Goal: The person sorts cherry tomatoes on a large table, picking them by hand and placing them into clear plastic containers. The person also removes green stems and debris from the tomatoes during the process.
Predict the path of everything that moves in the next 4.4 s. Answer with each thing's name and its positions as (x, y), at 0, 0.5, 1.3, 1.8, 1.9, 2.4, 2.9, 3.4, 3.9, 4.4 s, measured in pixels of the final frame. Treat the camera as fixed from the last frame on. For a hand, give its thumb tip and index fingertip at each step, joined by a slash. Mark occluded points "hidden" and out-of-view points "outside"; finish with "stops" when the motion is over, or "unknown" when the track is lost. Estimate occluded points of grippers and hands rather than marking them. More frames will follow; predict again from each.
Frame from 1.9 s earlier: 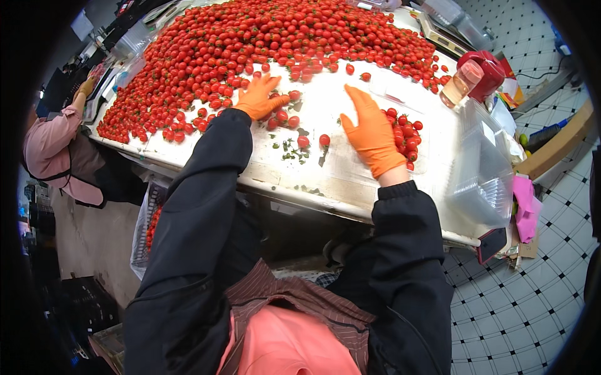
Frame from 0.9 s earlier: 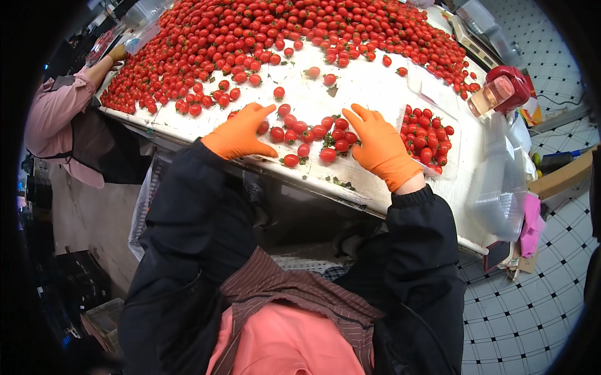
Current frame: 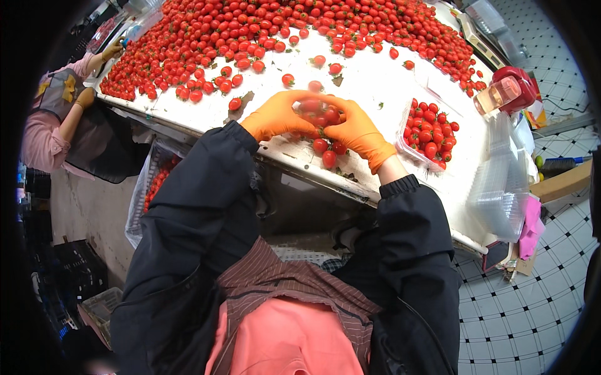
handful of cherry tomatoes: (317, 112) (312, 101) (434, 121) hidden hidden hidden hidden hidden hidden hidden
small handful of cherry tomatoes: (327, 151) (327, 151) (327, 151) (327, 151) (327, 151) (322, 145) (317, 131) (330, 120) (357, 120) (384, 127)
small handful of cherry tomatoes: hidden hidden hidden hidden (325, 73) (325, 73) (327, 72) (305, 72) (289, 69) (326, 76)
left hand: (317, 129)/(322, 100) (313, 104)/(319, 92) (439, 129)/(433, 106) (356, 52)/(353, 53) (270, 44)/(276, 45) (155, 138)/(148, 128) (333, 87)/(324, 49) (316, 78)/(312, 71) (300, 74)/(297, 66) (348, 57)/(355, 69)
right hand: (325, 129)/(315, 100) (321, 105)/(319, 91) (449, 107)/(454, 100) (440, 86)/(454, 68) (451, 93)/(458, 80) (320, 158)/(311, 126) (312, 143)/(308, 135) (315, 130)/(320, 115) (366, 95)/(343, 94) (381, 86)/(367, 91)

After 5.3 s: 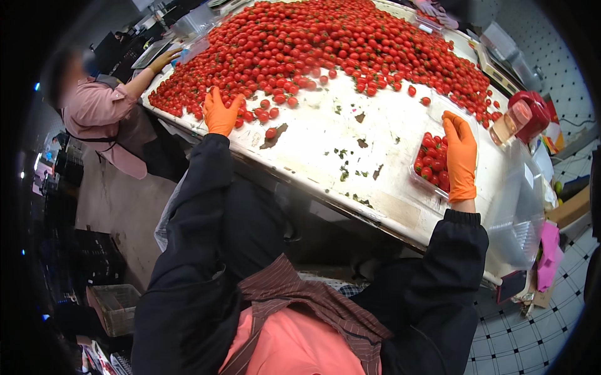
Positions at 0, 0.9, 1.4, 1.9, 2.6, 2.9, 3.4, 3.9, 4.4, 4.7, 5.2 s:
handful of cherry tomatoes: hidden hidden hidden hidden (307, 139) (307, 139) (307, 139) (307, 139) (337, 145) (337, 148) (338, 141)
left hand: (243, 97)/(219, 87) (306, 138)/(312, 120) (307, 69)/(300, 52) (316, 120)/(323, 101) (329, 100)/(335, 90) (303, 81)/(302, 75) (259, 77)/(262, 73) (238, 137)/(231, 118) (347, 145)/(352, 116) (337, 146)/(346, 122) (332, 160)/(334, 144)
right hand: (447, 120)/(445, 114) (367, 142)/(369, 132) (367, 139)/(368, 127) (352, 139)/(354, 128) (371, 136)/(374, 125) (370, 137)/(372, 127) (370, 140)/(370, 130) (366, 139)/(367, 129) (377, 138)/(383, 126) (358, 155)/(360, 146) (358, 152)/(361, 145)

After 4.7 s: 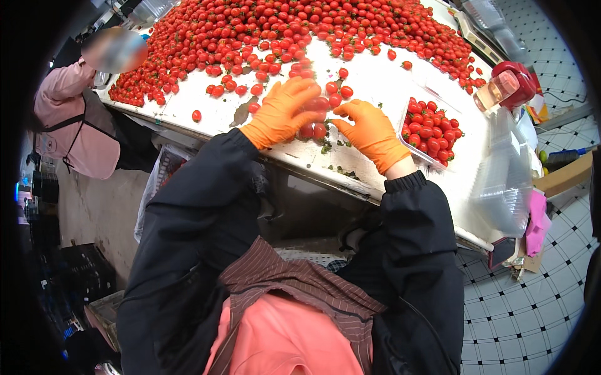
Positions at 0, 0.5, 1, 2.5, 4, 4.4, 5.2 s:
handful of cherry tomatoes: (314, 118) (314, 111) (301, 114) (319, 136) hidden hidden hidden
left hand: (313, 115)/(321, 89) (308, 131)/(309, 114) (169, 156)/(163, 145) (310, 151)/(320, 110) (295, 72)/(287, 57) (315, 121)/(326, 91) (321, 104)/(331, 76)
right hand: (336, 123)/(338, 113) (337, 120)/(339, 112) (337, 107)/(342, 92) (323, 154)/(326, 121) (415, 92)/(413, 76) (334, 121)/(328, 88) (320, 88)/(315, 75)

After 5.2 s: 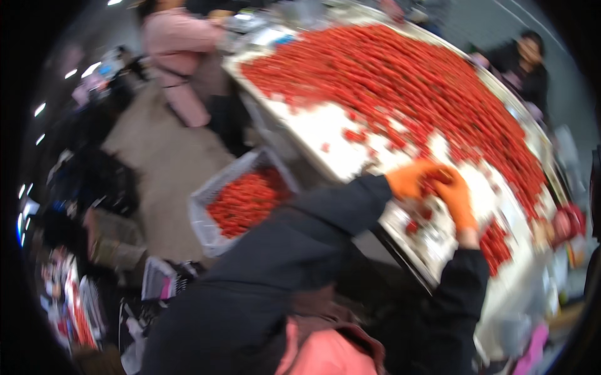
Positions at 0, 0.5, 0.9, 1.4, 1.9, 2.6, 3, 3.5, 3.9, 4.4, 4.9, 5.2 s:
clear plastic clamshell with tomatoes: (495, 246) (495, 246) (495, 246) (495, 246) (495, 246) (495, 246) (495, 246) (495, 246) (495, 246) (483, 241) (488, 228) (469, 193)
handful of cherry tomatoes: (433, 182) (431, 178) (431, 185) (498, 238) hidden hidden hidden hidden hidden hidden hidden hidden
small handful of cherry tomatoes: hidden hidden hidden hidden hidden (433, 206) (446, 171) (461, 202) (510, 227) hidden hidden hidden
left hand: (429, 195)/(448, 177) (437, 165)/(440, 167) (449, 173)/(451, 181) (505, 249)/(513, 241) (501, 223)/(501, 212) (427, 211)/(437, 201) (445, 182)/(450, 177) (448, 208)/(458, 207) (506, 224)/(511, 223) (478, 227)/(468, 230) (471, 226)/(466, 236) (446, 180)/(442, 189)
right hand: (434, 181)/(434, 168) (456, 180)/(453, 167) (509, 235)/(511, 223) (528, 246)/(532, 238) (520, 250)/(523, 246) (483, 229)/(486, 222) (467, 225)/(471, 216) (456, 224)/(460, 219) (522, 235)/(526, 230) (520, 239)/(514, 236) (518, 224)/(515, 217) (506, 202)/(503, 192)

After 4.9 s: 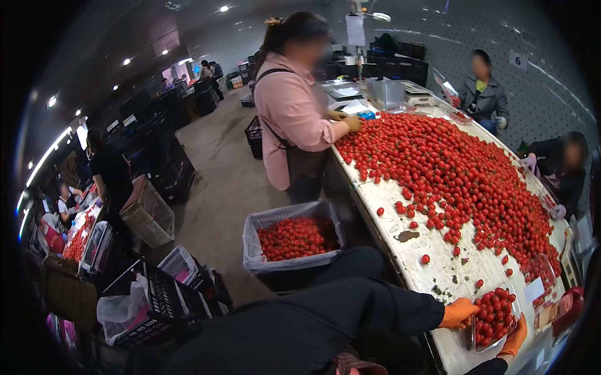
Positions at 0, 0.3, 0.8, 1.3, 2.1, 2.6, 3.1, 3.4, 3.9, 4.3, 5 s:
clear plastic clamshell with tomatoes: (494, 318) (483, 281) (405, 191) (395, 181) stops
left hand: (478, 308)/(472, 316) (465, 262)/(461, 270) (390, 180)/(386, 182) (378, 175)/(378, 179) (431, 257)/(438, 251) (416, 230)/(417, 212) (446, 246)/(452, 225) (438, 243)/(444, 224) (446, 211)/(449, 218) (442, 219)/(444, 214) (438, 227)/(443, 220)
right hand: (523, 317)/(521, 312) (514, 294)/(515, 286) (446, 200)/(445, 198) (451, 222)/(453, 217) (449, 300)/(455, 294) (472, 295)/(487, 289) (458, 246)/(468, 234) (468, 216)/(472, 211) (445, 220)/(451, 208) (498, 217)/(514, 211) (450, 237)/(461, 223)

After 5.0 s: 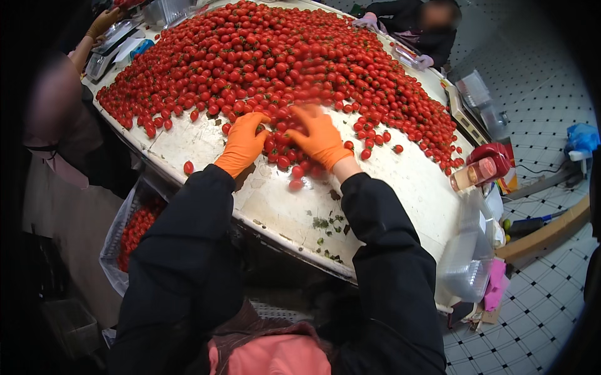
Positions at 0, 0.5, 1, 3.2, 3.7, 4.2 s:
left hand: (265, 131)/(267, 120) (224, 107)/(225, 98) (217, 100)/(218, 89) (356, 194)/(355, 189) (286, 162)/(290, 139) (280, 151)/(286, 130)
right hand: (289, 135)/(294, 110) (397, 119)/(413, 121) (311, 78)/(330, 68) (435, 201)/(441, 201) (361, 189)/(366, 173) (294, 188)/(297, 161)

